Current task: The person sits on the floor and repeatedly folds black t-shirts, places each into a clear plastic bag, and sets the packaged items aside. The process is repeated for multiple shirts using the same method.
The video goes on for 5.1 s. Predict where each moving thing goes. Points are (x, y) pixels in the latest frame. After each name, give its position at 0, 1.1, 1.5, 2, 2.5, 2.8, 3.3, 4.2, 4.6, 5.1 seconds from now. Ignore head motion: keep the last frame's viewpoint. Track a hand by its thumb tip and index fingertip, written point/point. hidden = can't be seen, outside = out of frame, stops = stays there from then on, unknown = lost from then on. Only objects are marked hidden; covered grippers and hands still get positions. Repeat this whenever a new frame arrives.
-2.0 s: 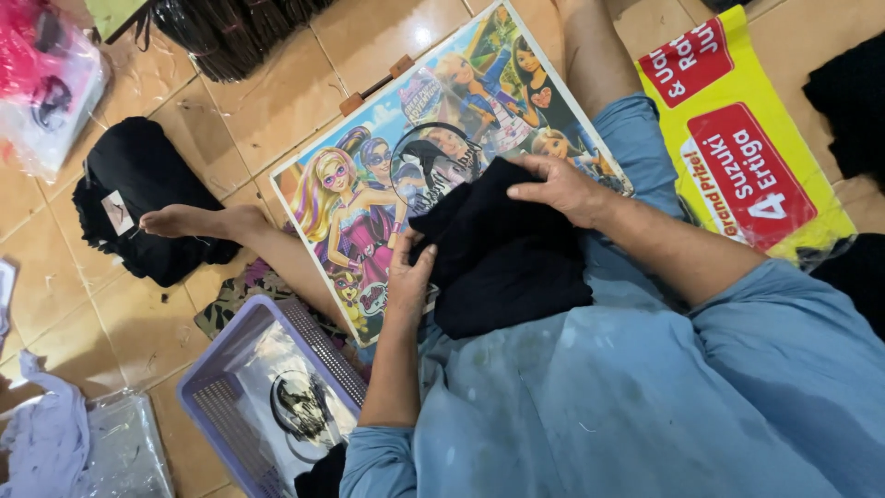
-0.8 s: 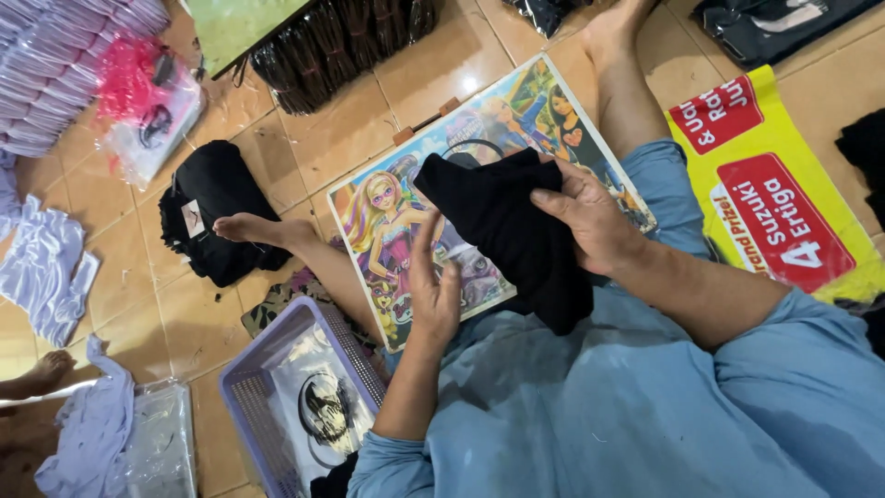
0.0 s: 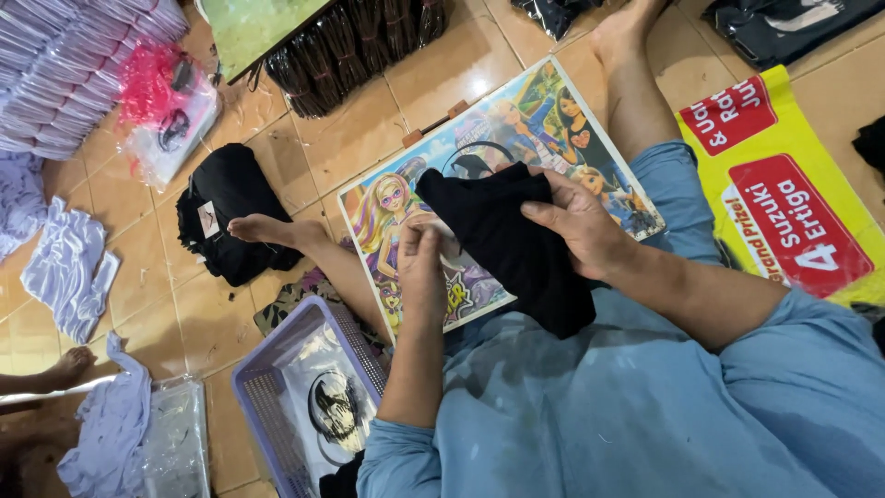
folded black t-shirt: (509, 242) (453, 258) (477, 255) (609, 194) (617, 200) (600, 222) (575, 260) (542, 220) (537, 224) (524, 213)
clear plastic bag with black logo: (477, 163) (477, 163) (477, 163) (495, 189) (485, 192) (481, 191) (454, 178) (495, 169) (502, 175) (473, 182)
left hand: (437, 227)/(437, 222) (404, 228)/(417, 219) (424, 218)/(447, 211) (509, 247)/(509, 237) (517, 244)/(513, 243) (506, 238)/(504, 242) (476, 217)/(475, 216) (494, 227)/(496, 222) (466, 245)/(471, 251) (498, 259)/(502, 270)
right hand: (505, 206)/(499, 173) (470, 277)/(458, 231) (495, 267)/(486, 229) (620, 198)/(627, 185) (643, 210)/(632, 188) (624, 229)/(607, 206) (577, 245)/(568, 238) (546, 226)/(551, 229) (548, 224)/(546, 223) (525, 209)/(533, 199)

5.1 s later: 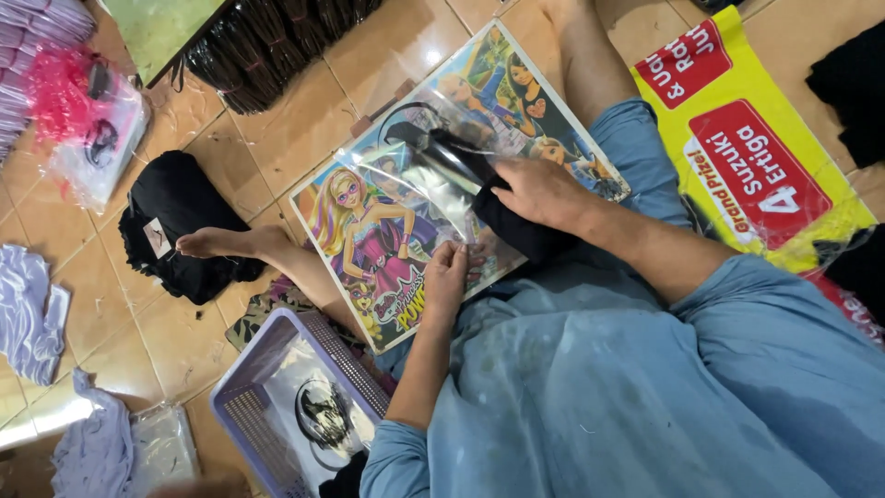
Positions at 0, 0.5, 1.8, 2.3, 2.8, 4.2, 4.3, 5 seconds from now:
folded black t-shirt: (491, 194) (485, 203) (478, 205) (462, 204) (461, 207) (422, 173) (437, 173) (415, 172)
left hand: (470, 244)/(475, 254) (462, 245)/(470, 251) (464, 243)/(464, 249) (431, 243)/(434, 239) (442, 275)/(442, 267) (497, 280)/(474, 247) (504, 285)/(485, 252) (495, 288)/(499, 271)
right hand: (490, 190)/(498, 177) (503, 192)/(487, 175) (438, 198)/(424, 149) (421, 212)/(405, 172) (519, 282)/(496, 223) (474, 231)/(442, 200) (486, 221)/(452, 202) (442, 212)/(407, 192)

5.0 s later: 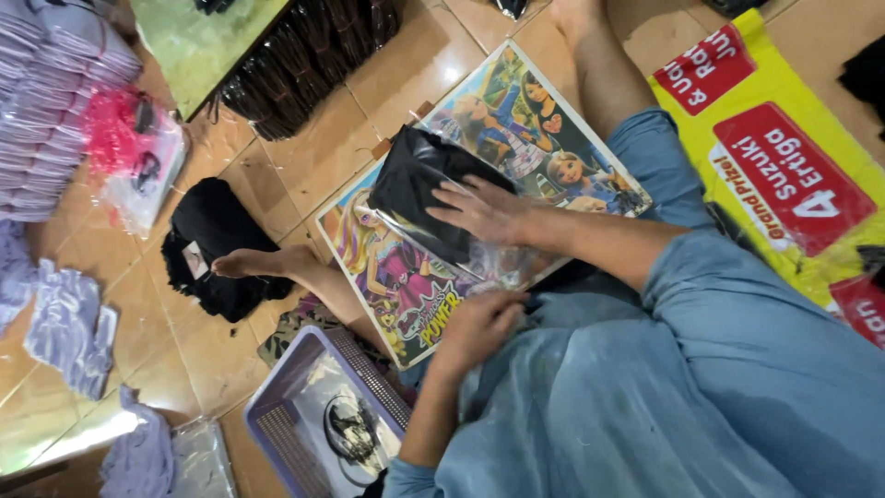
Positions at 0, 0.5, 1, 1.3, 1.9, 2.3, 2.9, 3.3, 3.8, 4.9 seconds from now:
folded black t-shirt: (436, 191) (470, 220) (464, 222) (472, 219) (475, 214) (469, 207) (452, 201) (451, 193) (447, 182) (447, 167)
clear plastic bag with black logo: (445, 201) (473, 230) (467, 231) (479, 228) (482, 225) (475, 217) (464, 217) (463, 209) (461, 202) (462, 188)
left hand: (517, 303)/(520, 286) (452, 220)/(423, 189) (497, 238)/(472, 194) (493, 263)/(468, 223) (491, 259)/(471, 217) (481, 247)/(460, 211) (480, 241)/(445, 203) (486, 243)/(457, 208) (471, 236)/(437, 201) (457, 277)/(445, 252)
right hand: (462, 229)/(428, 211) (516, 297)/(490, 266) (519, 271)/(498, 261) (444, 233)/(419, 174) (425, 216)/(415, 176) (435, 217)/(422, 171) (460, 233)/(448, 189) (468, 242)/(450, 200) (458, 228)/(441, 183) (519, 204)/(516, 189)

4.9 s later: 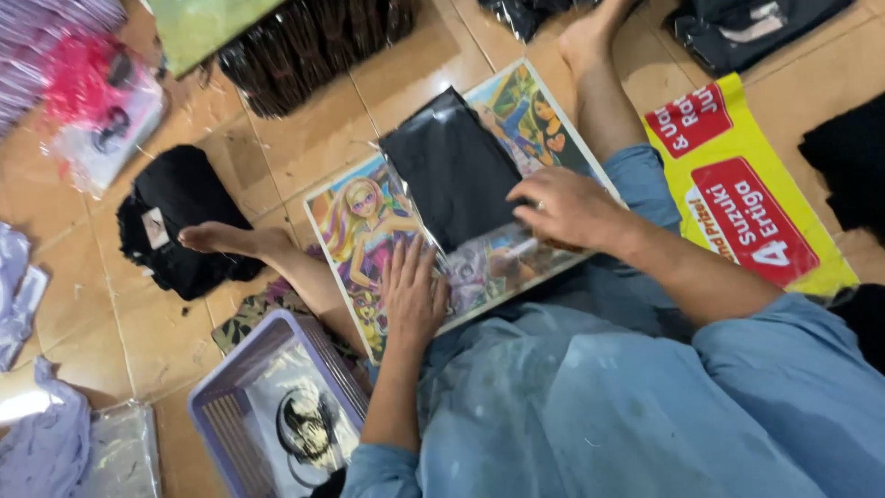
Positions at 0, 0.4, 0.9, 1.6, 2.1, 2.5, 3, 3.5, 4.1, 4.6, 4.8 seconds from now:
folded black t-shirt: (451, 169) (432, 160) (435, 159) (436, 161) (436, 160) (436, 161) (436, 157) (435, 159) (455, 194) (452, 199) (451, 204)
clear plastic bag with black logo: (462, 191) (446, 181) (449, 178) (448, 179) (448, 180) (450, 181) (449, 176) (448, 178) (462, 209) (457, 211) (454, 214)
left hand: (445, 278)/(436, 252) (453, 265)/(464, 239) (453, 263)/(464, 238) (451, 264)/(463, 238) (450, 266)/(463, 240) (451, 265)/(463, 240) (452, 263)/(464, 238) (452, 266)/(463, 240) (454, 309)/(451, 287) (438, 303)/(443, 299) (430, 296)/(432, 299)
right hand: (516, 214)/(514, 199) (493, 223)/(487, 219) (492, 265)/(493, 261) (479, 263)/(481, 257) (478, 267)/(473, 256) (477, 266)/(476, 258) (488, 270)/(492, 264) (503, 268)/(500, 257) (599, 271)/(585, 260) (533, 262)/(529, 256) (523, 247)/(524, 243)

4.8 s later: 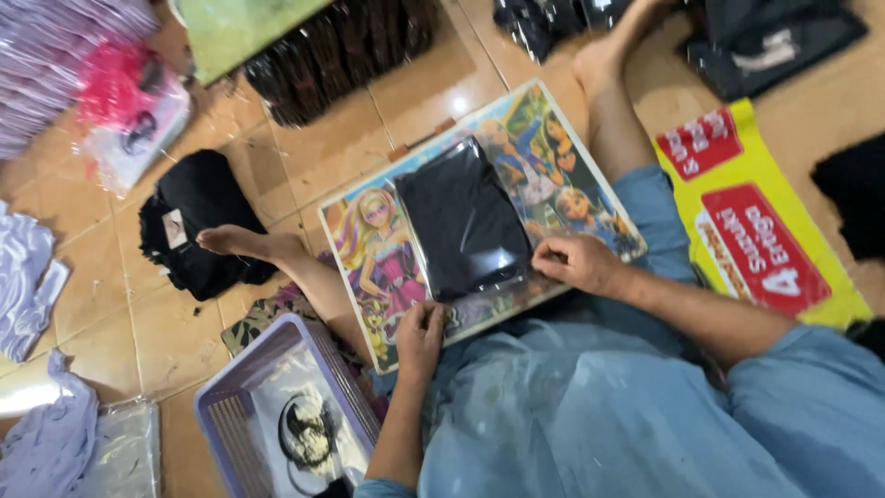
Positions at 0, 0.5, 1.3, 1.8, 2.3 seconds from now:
folded black t-shirt: (463, 219) (464, 220) (466, 219) (504, 251) (495, 258)
clear plastic bag with black logo: (466, 228) (465, 222) (466, 219) (504, 251) (495, 258)
left hand: (439, 307)/(441, 311) (448, 287)/(434, 289) (463, 312)/(435, 282) (477, 324)/(494, 335) (468, 331)/(489, 335)
right hand: (533, 264)/(533, 260) (526, 249)/(527, 241) (513, 235)/(525, 235) (464, 311)/(440, 261) (513, 193)/(522, 159)

